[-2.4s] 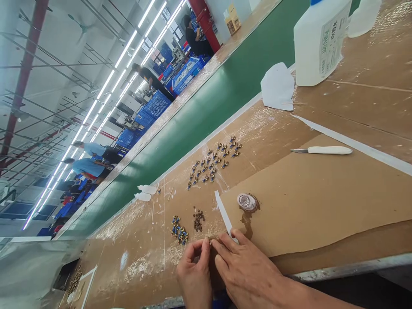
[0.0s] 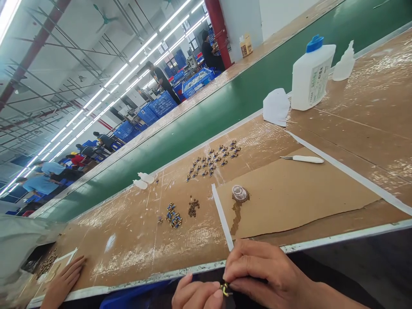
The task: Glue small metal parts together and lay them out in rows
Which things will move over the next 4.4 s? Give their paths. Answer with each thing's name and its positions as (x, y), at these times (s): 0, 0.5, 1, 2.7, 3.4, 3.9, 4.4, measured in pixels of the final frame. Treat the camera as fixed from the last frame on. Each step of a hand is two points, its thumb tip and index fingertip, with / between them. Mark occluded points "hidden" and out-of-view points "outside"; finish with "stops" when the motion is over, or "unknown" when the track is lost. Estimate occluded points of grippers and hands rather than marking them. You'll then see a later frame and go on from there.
small blue and gold metal assembly: (225, 289) (216, 282) (211, 281) (209, 290) (222, 279) (223, 281) (201, 277)
left hand: (129, 271)/(116, 261) (69, 261)/(81, 257) (72, 268)/(78, 260) (77, 259)/(81, 259) unknown
right hand: (234, 279)/(227, 284) (229, 275)/(222, 279) (226, 278)/(220, 279) (223, 285)/(211, 285) (228, 273)/(222, 278) (229, 276)/(225, 280) (229, 273)/(220, 278)

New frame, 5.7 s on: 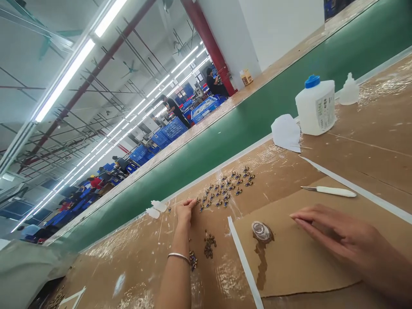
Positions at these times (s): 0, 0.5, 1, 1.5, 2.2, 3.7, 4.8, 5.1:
small blue and gold metal part: hidden hidden hidden hidden hidden (184, 234) (254, 221) (255, 221)
left hand: (193, 196)/(192, 196) (203, 243)/(207, 243) (204, 250)/(207, 254) (216, 282)/(220, 282) (222, 298)/(222, 286) (185, 231)/(183, 233) (255, 223)/(251, 227) (256, 222)/(252, 227)
right hand: (304, 224)/(295, 222) (306, 230)/(296, 224) (302, 227)/(295, 224) (304, 230)/(297, 226) (302, 229)/(297, 227) (304, 227)/(296, 228) (310, 226)/(301, 232) (312, 225)/(303, 231)

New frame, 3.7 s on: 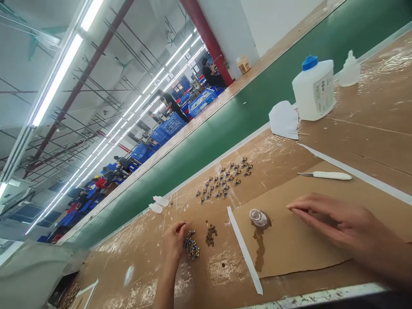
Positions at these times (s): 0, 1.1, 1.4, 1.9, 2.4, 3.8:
small blue and gold metal part: (186, 226) (252, 208) (253, 208) (242, 213) (218, 268) (224, 260)
left hand: (187, 222)/(186, 225) (253, 211)/(249, 214) (253, 210)/(250, 214) (241, 215)/(232, 216) (216, 268)/(212, 269) (226, 261)/(223, 265)
right hand: (299, 211)/(292, 212) (305, 210)/(297, 216) (307, 209)/(299, 215) (313, 206)/(303, 211) (310, 217)/(300, 214) (308, 216)/(296, 213)

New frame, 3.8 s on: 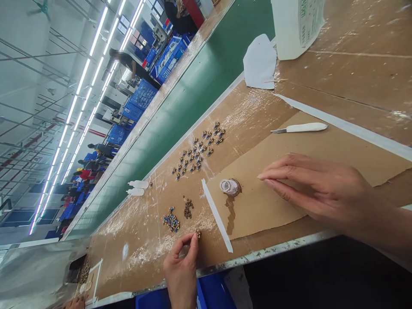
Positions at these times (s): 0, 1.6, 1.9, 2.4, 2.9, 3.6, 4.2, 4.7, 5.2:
small brown metal base: (199, 235) (202, 247) (187, 184) (178, 178) stops
small blue and gold metal part: (198, 233) (200, 245) (186, 182) (178, 176) stops
left hand: (199, 233)/(198, 236) (192, 253)/(189, 247) (182, 182)/(181, 186) (180, 191)/(180, 194) (180, 202)/(184, 205) (203, 234)/(208, 235) (160, 226)/(163, 223) (164, 214)/(164, 217) (168, 228)/(167, 219)
right hand: (273, 182)/(261, 181) (238, 270)/(219, 271) (270, 192)/(258, 189) (269, 193)/(257, 188) (270, 193)/(259, 189) (269, 194)/(257, 192) (268, 197)/(259, 192) (271, 195)/(260, 189) (268, 194)/(257, 192)

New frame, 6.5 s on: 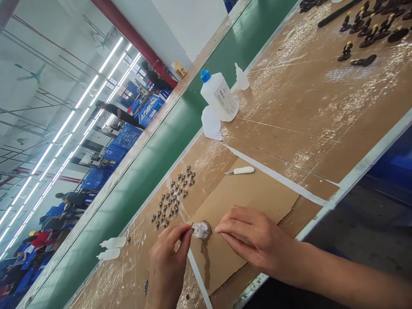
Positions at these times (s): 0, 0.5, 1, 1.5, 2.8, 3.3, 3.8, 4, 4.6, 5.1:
small brown metal base: (187, 297) (187, 297) (187, 297) (185, 304) hidden outside outside (147, 243) (151, 232) (151, 232)
small blue and gold metal part: (193, 227) (181, 239) (184, 305) (183, 300) hidden outside outside (146, 243) (151, 229) (151, 229)
left hand: (190, 231)/(191, 230) (179, 248)/(178, 245) outside (180, 306)/(180, 308) unknown
right hand: (225, 233)/(216, 236) (228, 231)/(218, 234) (228, 239)/(216, 239) (226, 239)/(215, 239) (205, 308)/outside outside outside (221, 266)/(205, 264) (229, 246)/(217, 246) (227, 247)/(218, 243)

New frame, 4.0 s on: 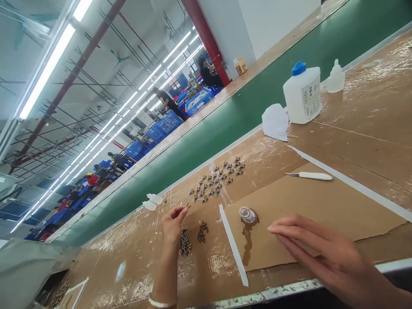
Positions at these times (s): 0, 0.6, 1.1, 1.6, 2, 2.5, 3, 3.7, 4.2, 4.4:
small blue and gold metal part: (188, 205) (192, 198) stops
left hand: (188, 207)/(185, 209) (196, 220)/(196, 222) (200, 225)/(204, 228) (216, 254)/(216, 264) (212, 257)/(215, 256) (215, 259)/(217, 262) (86, 298)/(100, 297) (91, 298)/(105, 298) (165, 258)/(166, 247) (191, 234)/(189, 226)
right hand: (287, 243)/(272, 233) (293, 232)/(281, 227) (292, 232)/(281, 225) (293, 232)/(282, 227) (292, 232)/(279, 227) (291, 232)/(280, 228) (291, 234)/(279, 229) stops

